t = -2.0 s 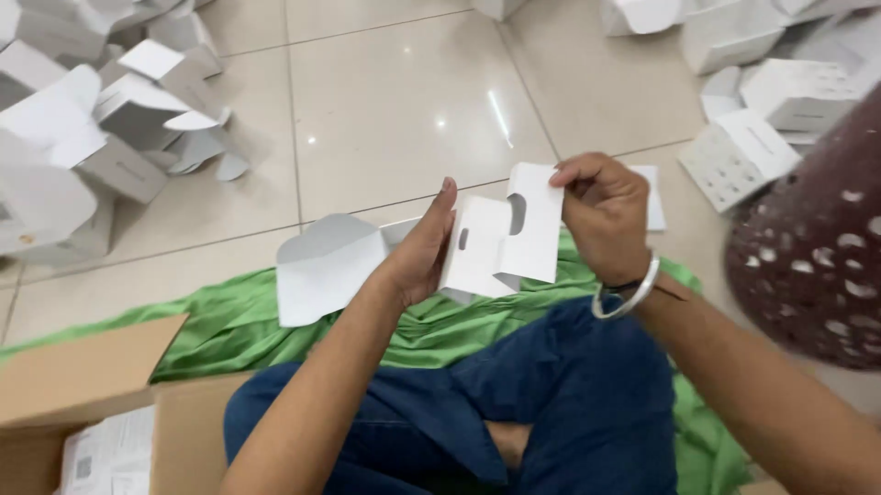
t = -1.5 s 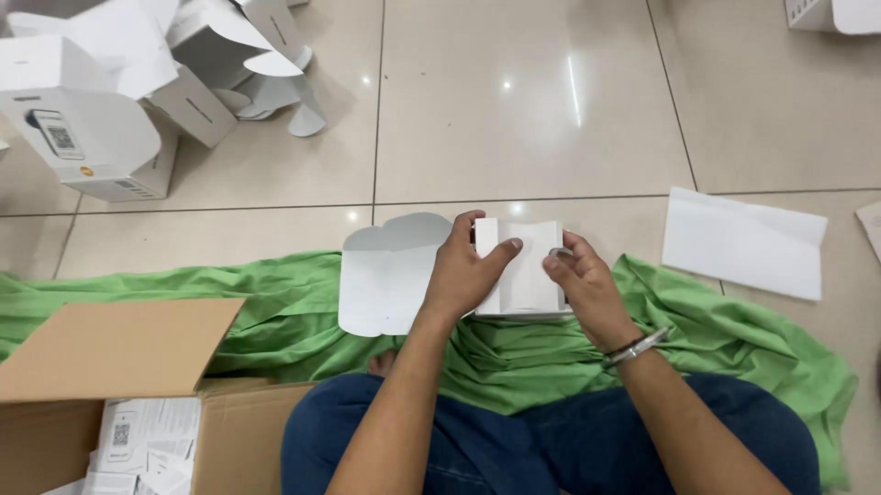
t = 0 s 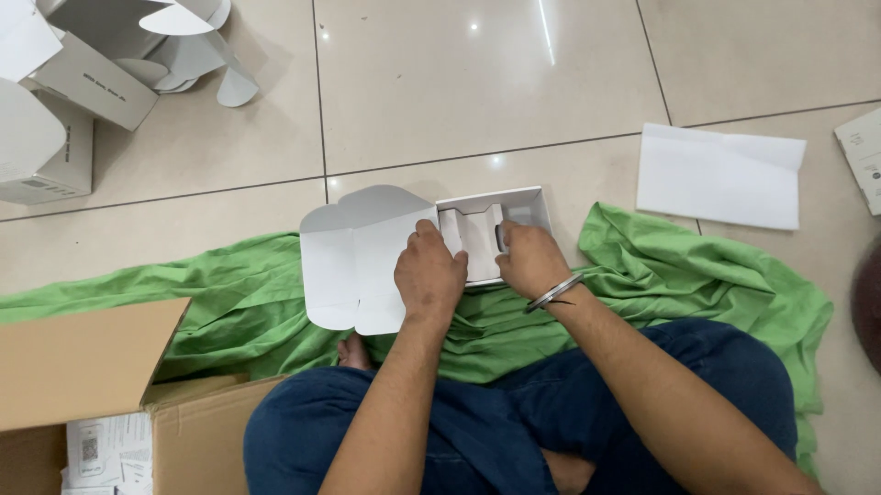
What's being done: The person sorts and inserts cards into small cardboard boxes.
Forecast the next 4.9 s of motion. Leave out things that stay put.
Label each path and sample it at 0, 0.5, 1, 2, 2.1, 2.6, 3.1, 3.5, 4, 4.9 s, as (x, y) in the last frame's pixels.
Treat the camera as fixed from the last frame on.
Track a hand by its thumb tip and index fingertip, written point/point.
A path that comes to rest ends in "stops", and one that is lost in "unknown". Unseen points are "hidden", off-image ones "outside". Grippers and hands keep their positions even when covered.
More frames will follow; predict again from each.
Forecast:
folded white cardboard insert with slots: (475, 243) (477, 232) (448, 233) (448, 233) (448, 233) (448, 233) hidden hidden hidden hidden
white cardboard insert with round hole: hidden hidden hidden outside outside outside (425, 337) (462, 266) (459, 226) (449, 249)
left hand: (462, 257)/(434, 239) (456, 266)/(443, 253) outside outside outside (718, 482)/(713, 452) (382, 282)/(419, 271) (462, 270)/(403, 191) (454, 261)/(428, 220) (433, 276)/(418, 254)
right hand: (500, 256)/(506, 243) (524, 245)/(511, 239) outside outside outside outside (447, 431)/(450, 402) (510, 235)/(541, 169) (491, 169)/(476, 170) (461, 193)/(452, 191)

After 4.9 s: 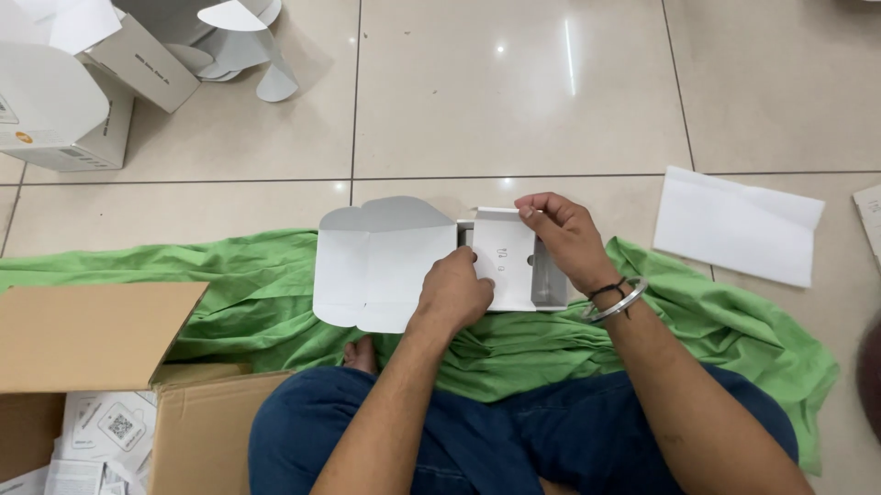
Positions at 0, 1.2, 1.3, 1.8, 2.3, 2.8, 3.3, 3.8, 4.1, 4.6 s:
white cardboard box with hinged lid: (447, 261) (447, 261) (447, 261) (447, 261) (461, 259) (461, 254) (480, 210) (491, 67) hidden hidden
white cardboard insert with round hole: (505, 258) (491, 254) (494, 251) (495, 247) (492, 263) (482, 254) (490, 237) (498, 90) hidden hidden
left hand: (486, 283)/(471, 260) (473, 273)/(464, 266) (474, 271)/(467, 267) (478, 265)/(467, 271) (470, 274)/(465, 273) (458, 256)/(435, 222) (468, 248)/(438, 222) (462, 129)/(412, 121) (464, 105)/(455, 91) (632, 263)/(625, 252)
right hand: (528, 206)/(517, 204) (511, 213)/(511, 211) (510, 215)/(511, 214) (507, 219)/(504, 217) (499, 223)/(498, 226) (513, 223)/(523, 182) (543, 272)/(556, 266) (525, 119)/(579, 81) (489, 171)/(496, 128) (612, 306)/(617, 285)

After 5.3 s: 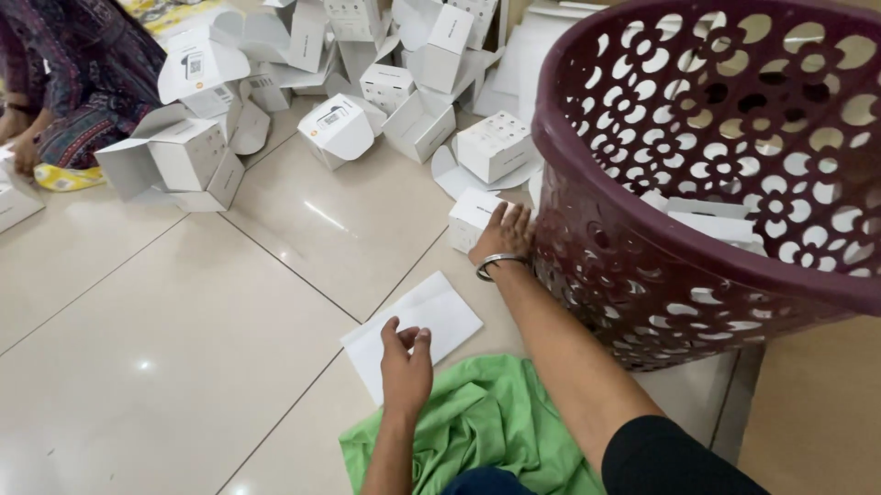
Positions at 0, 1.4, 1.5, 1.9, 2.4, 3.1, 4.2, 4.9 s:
white cardboard box with hinged lid: (476, 220) (271, 457) (268, 457) (257, 458) (249, 494) outside stops
left hand: (422, 332)/(394, 318) outside outside outside outside outside outside outside
right hand: (475, 247)/(507, 201) outside/(284, 479) outside/(290, 464) outside/(311, 470) outside outside outside outside

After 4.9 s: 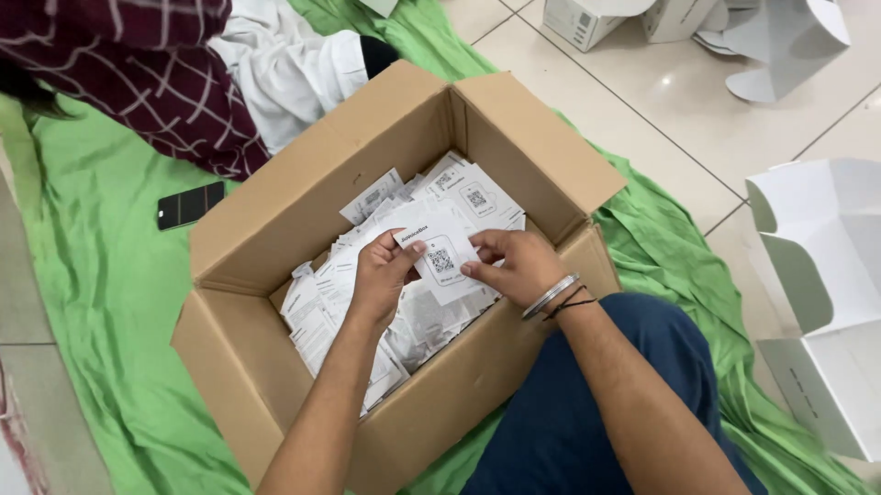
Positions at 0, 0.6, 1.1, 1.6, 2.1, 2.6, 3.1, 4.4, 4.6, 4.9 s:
white QR code card: (440, 256) (473, 243) (472, 238) (493, 207) (484, 210) (481, 194) (493, 217) (518, 191) stops
white QR code card: hidden hidden (422, 266) (411, 235) (410, 240) (411, 236) hidden hidden hidden hidden
left hand: (421, 242)/(422, 236) (433, 309)/(438, 303) (421, 293)/(409, 279) (382, 225)/(382, 224) (383, 225)/(385, 222) (383, 219)/(384, 211) (445, 297)/(425, 267) (437, 255)/(393, 229) (428, 249)/(417, 249) (446, 245)/(408, 233)
right hand: (468, 268)/(474, 248) (500, 245)/(498, 234) (498, 241)/(500, 233) (517, 215)/(513, 215) (509, 216)/(504, 215) (509, 210)/(509, 203) (502, 228)/(506, 229) (522, 205)/(513, 194) stops

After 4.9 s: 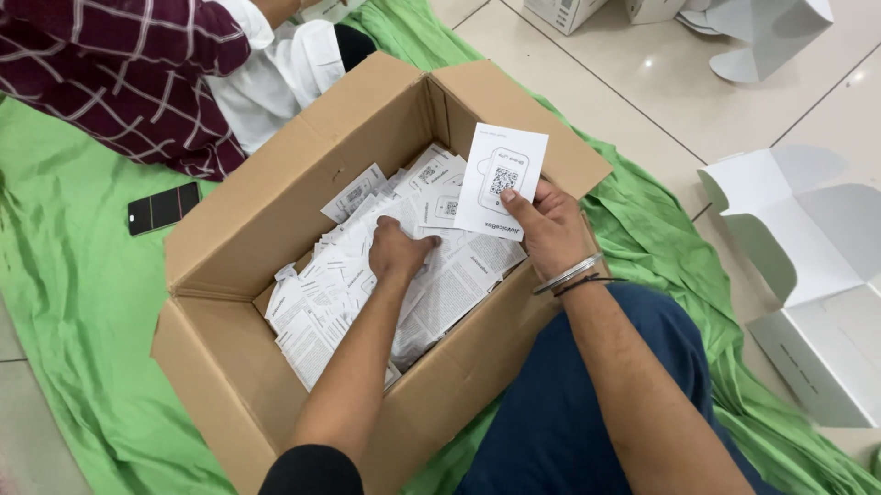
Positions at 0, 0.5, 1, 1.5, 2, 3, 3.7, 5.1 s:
white cardboard box with hinged lid: (812, 309) (812, 309) (812, 309) (812, 309) (812, 309) outside outside outside
white QR code card: (501, 180) (487, 205) (492, 224) (465, 238) (543, 214) outside outside outside
white leaflet with round logo: (406, 223) (402, 219) (462, 196) (441, 218) (509, 173) outside outside hidden
left hand: (438, 243)/(400, 232) (386, 214)/(391, 211) (370, 193)/(378, 192) (365, 208)/(362, 212) (503, 209)/(512, 195) (862, 463)/(863, 463) outside (861, 423)/(864, 423)
right hand: (505, 195)/(495, 191) (491, 219)/(488, 210) (501, 222)/(515, 194) (477, 243)/(478, 206) (547, 217)/(548, 196) outside outside outside

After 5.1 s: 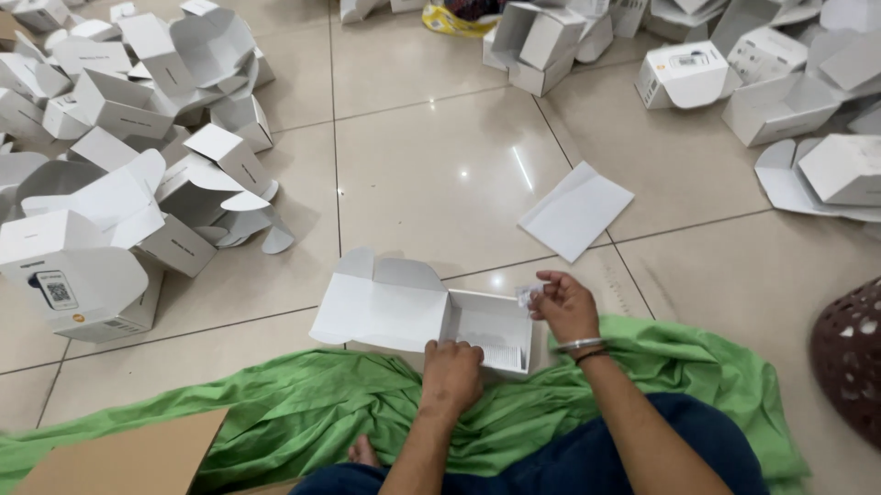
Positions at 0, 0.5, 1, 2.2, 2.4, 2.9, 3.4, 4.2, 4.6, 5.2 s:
white cardboard box with hinged lid: (468, 326) (485, 315) (481, 312) (468, 318) (479, 325) (499, 345) stops
small white paper slip: (527, 296) (488, 324) (488, 324) (488, 324) (488, 324) (488, 324) (488, 324) (488, 324) (488, 324) hidden
maroon perforated plastic basket: (849, 360) (849, 360) (849, 360) (849, 360) (849, 360) outside outside outside (869, 325) outside
left hand: (473, 369)/(478, 364) (495, 361)/(502, 354) (493, 364)/(497, 355) (491, 357)/(492, 356) (516, 346)/(510, 342) outside outside outside outside outside
right hand: (534, 294)/(537, 278) (528, 303)/(524, 294) (505, 333)/(503, 323) (507, 360)/(505, 348) (533, 349)/(523, 335) outside outside (872, 383)/(861, 364) (813, 357)/(794, 326) (840, 394)/(826, 332)

